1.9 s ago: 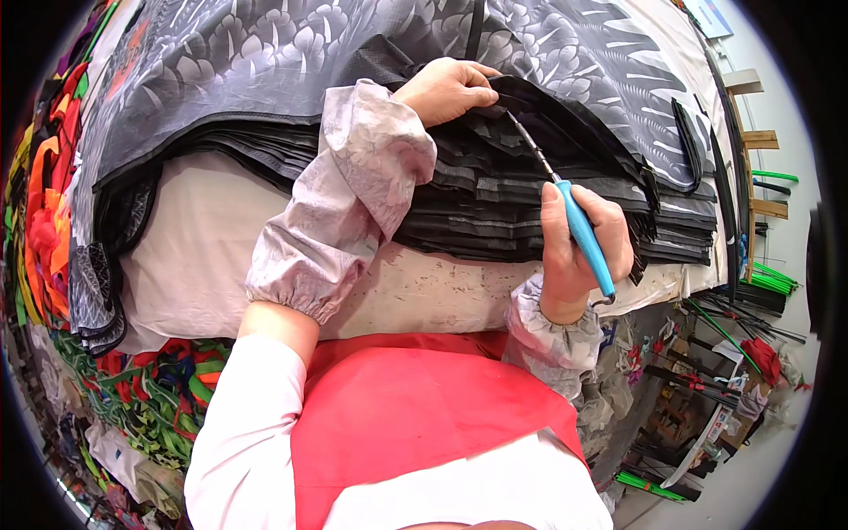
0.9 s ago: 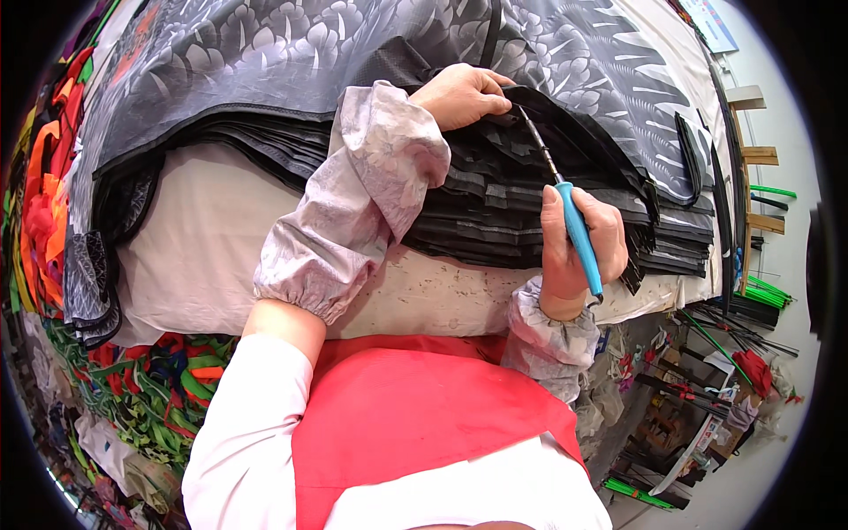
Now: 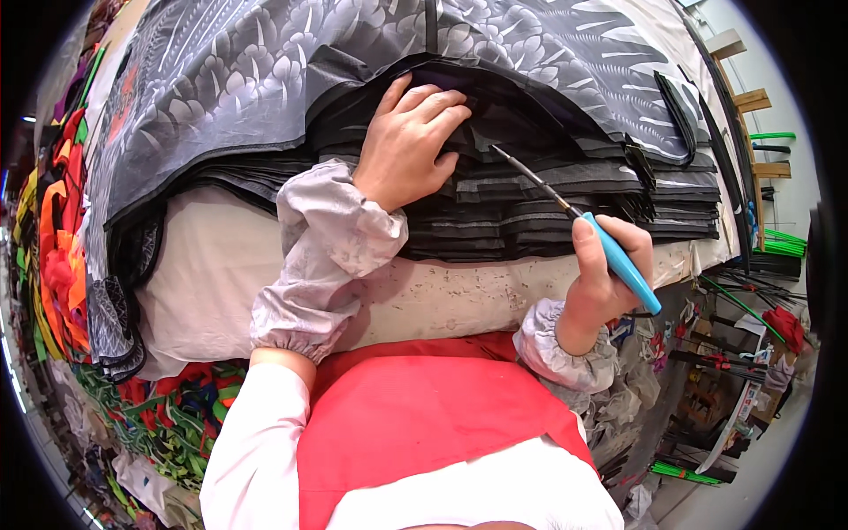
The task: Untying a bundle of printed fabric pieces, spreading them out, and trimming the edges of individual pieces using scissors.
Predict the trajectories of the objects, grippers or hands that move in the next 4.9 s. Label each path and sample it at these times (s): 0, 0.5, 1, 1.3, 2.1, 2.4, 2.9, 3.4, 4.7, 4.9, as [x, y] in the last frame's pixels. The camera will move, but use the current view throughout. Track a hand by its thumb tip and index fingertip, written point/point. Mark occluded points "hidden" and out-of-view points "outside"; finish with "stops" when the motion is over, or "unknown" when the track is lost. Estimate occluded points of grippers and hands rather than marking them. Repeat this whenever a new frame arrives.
blue-handled soldering iron: [592, 225] [565, 185] [551, 180] [570, 205] [629, 235] [631, 250] [619, 238] [527, 182] [513, 174] [575, 209]
left hand: [451, 139]/[463, 118] [429, 147]/[432, 143] [428, 149]/[431, 146] [427, 148]/[430, 146] [442, 119]/[449, 118] [445, 96]/[448, 84] [462, 121]/[462, 113] [452, 95]/[448, 98] [452, 93]/[451, 100] [456, 79]/[455, 81]
right hand: [585, 217]/[605, 222] [546, 168]/[561, 173] [533, 167]/[549, 171] [551, 187]/[569, 191] [632, 228]/[638, 232] [639, 246]/[645, 250] [618, 231]/[628, 236] [510, 170]/[534, 172] [505, 171]/[528, 167] [549, 206]/[581, 210]

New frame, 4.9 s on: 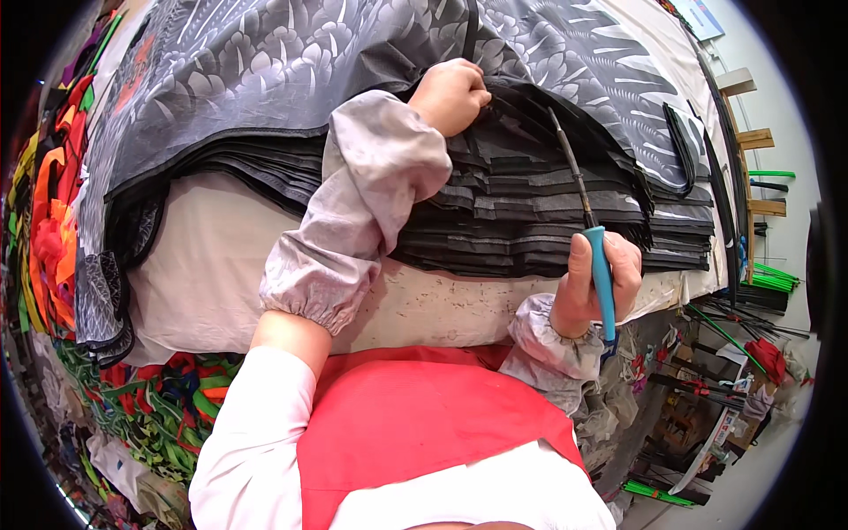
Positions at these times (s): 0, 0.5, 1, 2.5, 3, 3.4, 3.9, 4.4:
blue-handled soldering iron: [594, 236] [594, 248] [573, 209] [553, 204] [613, 253] [619, 261] [537, 198] [521, 185]
left hand: [485, 95]/[483, 96] [465, 148]/[485, 115] [435, 155]/[456, 138] [432, 151]/[439, 151] [452, 96]/[459, 90] [461, 134]/[472, 127] [462, 97]/[458, 102] [461, 102]/[458, 102]
right hand: [570, 230]/[599, 237] [586, 244]/[608, 245] [558, 196]/[575, 199] [542, 195]/[558, 199] [628, 255]/[631, 256] [630, 261]/[633, 264] [521, 189]/[547, 193] [502, 174]/[527, 177]

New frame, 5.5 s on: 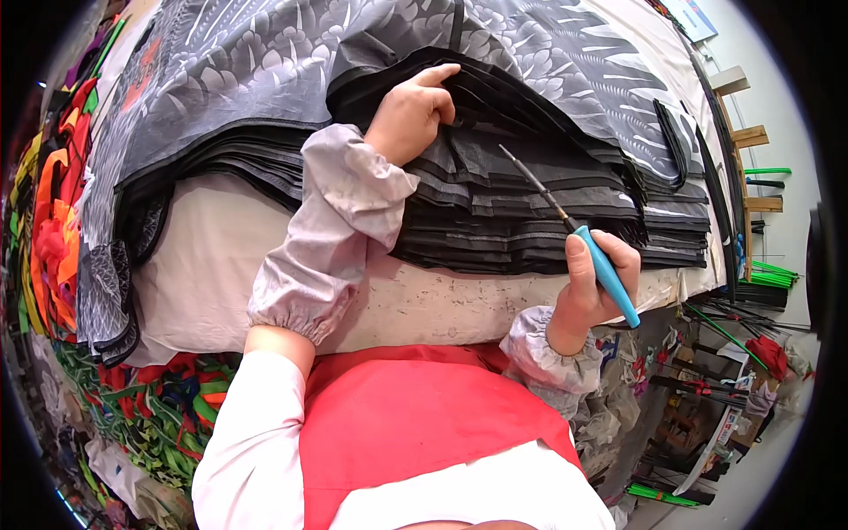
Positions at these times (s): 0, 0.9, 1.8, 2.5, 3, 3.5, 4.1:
blue-handled soldering iron: [582, 235] [516, 177] [581, 236] [554, 212] [545, 201] [542, 198] [538, 217]
left hand: [438, 113]/[451, 109] [431, 105]/[447, 104] [437, 177]/[458, 138] [420, 168]/[438, 162] [426, 174]/[435, 166] stops
right hand: [572, 233]/[598, 235] [499, 175]/[525, 169] [578, 234]/[597, 235] [543, 205]/[559, 208] [535, 191]/[549, 196] [536, 193]/[550, 198] [528, 211]/[546, 212]

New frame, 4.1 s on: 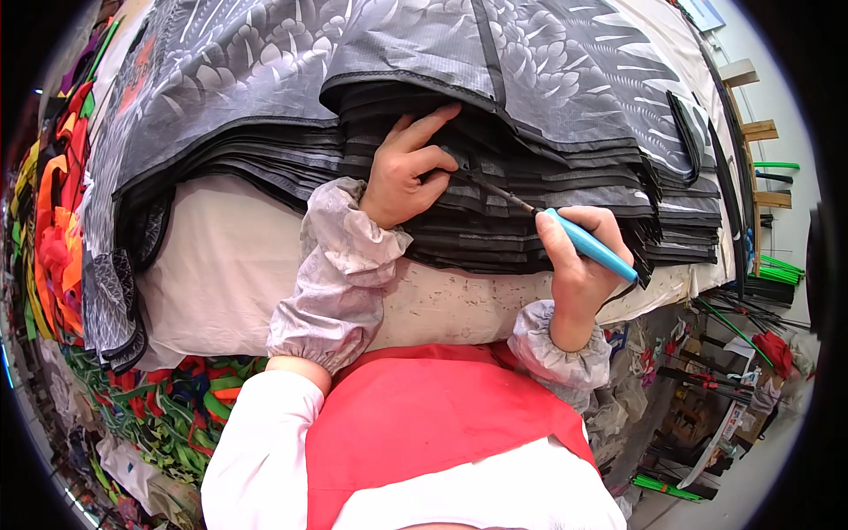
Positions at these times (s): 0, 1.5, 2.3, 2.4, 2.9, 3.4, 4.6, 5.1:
blue-handled soldering iron: [556, 220] [537, 200] [533, 196] [532, 193] [615, 275] [601, 269] [568, 254] [588, 253]
stack of grey printed fabric pieces with black edges: [419, 114] [422, 108] [421, 109] [422, 107] [426, 113] [438, 118] [427, 120] [430, 114]
left hand: [440, 173]/[449, 167] [464, 106]/[465, 106] [468, 108]/[468, 111] [468, 108]/[468, 112] [461, 156]/[473, 141] [471, 192]/[484, 171] [443, 189]/[452, 188] [444, 183]/[455, 185]
right hand: [546, 214]/[564, 215] [523, 196]/[549, 196] [517, 191]/[543, 192] [515, 187]/[542, 187] [606, 277]/[629, 278] [594, 268]/[612, 270] [564, 249]/[578, 251] [585, 250]/[596, 252]

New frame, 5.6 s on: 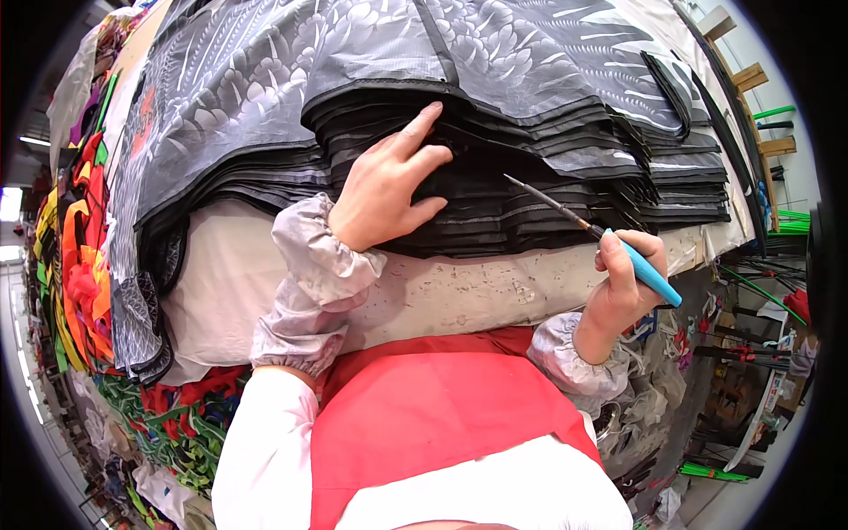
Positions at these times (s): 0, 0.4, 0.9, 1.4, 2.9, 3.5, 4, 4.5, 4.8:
blue-handled soldering iron: [606, 238] [581, 234] [534, 207] [473, 198] [481, 191] [570, 242] [522, 219] [496, 194] [492, 192]
stack of grey printed fabric pieces with black edges: [394, 117] [391, 118] [386, 121] [381, 120] [380, 120] [386, 118] [381, 119] stops
left hand: [434, 176]/[438, 162] [428, 148]/[432, 138] [425, 116]/[427, 122] [427, 117]/[427, 121] [428, 122]/[427, 125] [419, 138]/[433, 123] [397, 177]/[410, 159] unknown
right hand: [611, 233]/[616, 237] [577, 231]/[595, 233] [521, 210]/[553, 207] [462, 197]/[482, 193] [477, 196]/[502, 191] [553, 243]/[587, 244] [511, 214]/[536, 212] [487, 188]/[503, 189] [483, 188]/[500, 186]

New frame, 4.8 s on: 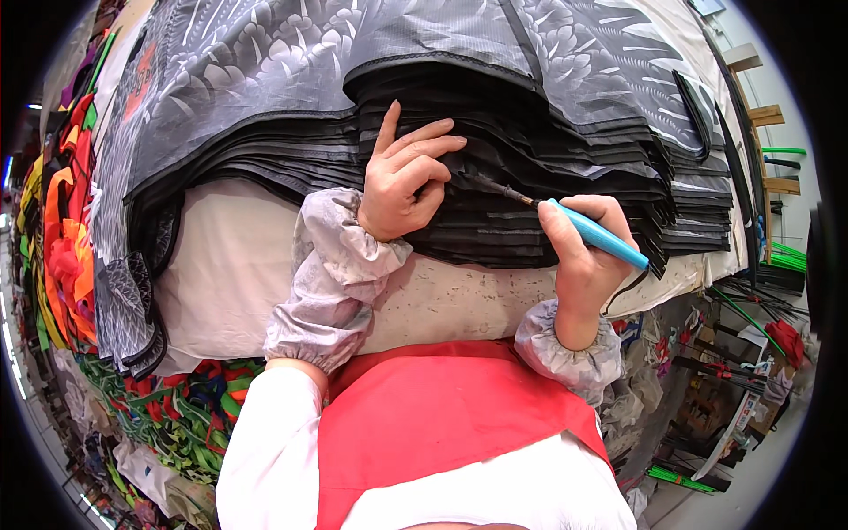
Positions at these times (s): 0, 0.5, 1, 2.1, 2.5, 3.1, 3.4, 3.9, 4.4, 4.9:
blue-handled soldering iron: [556, 209] [602, 229] [643, 250] [607, 239] [538, 209] [545, 206] [533, 195] [609, 262] [574, 255] [547, 229]
left hand: [427, 171]/[437, 177] [428, 171]/[436, 177] [442, 152]/[448, 156] [468, 116]/[465, 114] [462, 113]/[458, 116] [462, 114]/[461, 117] [464, 113]/[463, 116] [442, 155]/[450, 137] [422, 171]/[436, 161] [413, 171]/[428, 167]

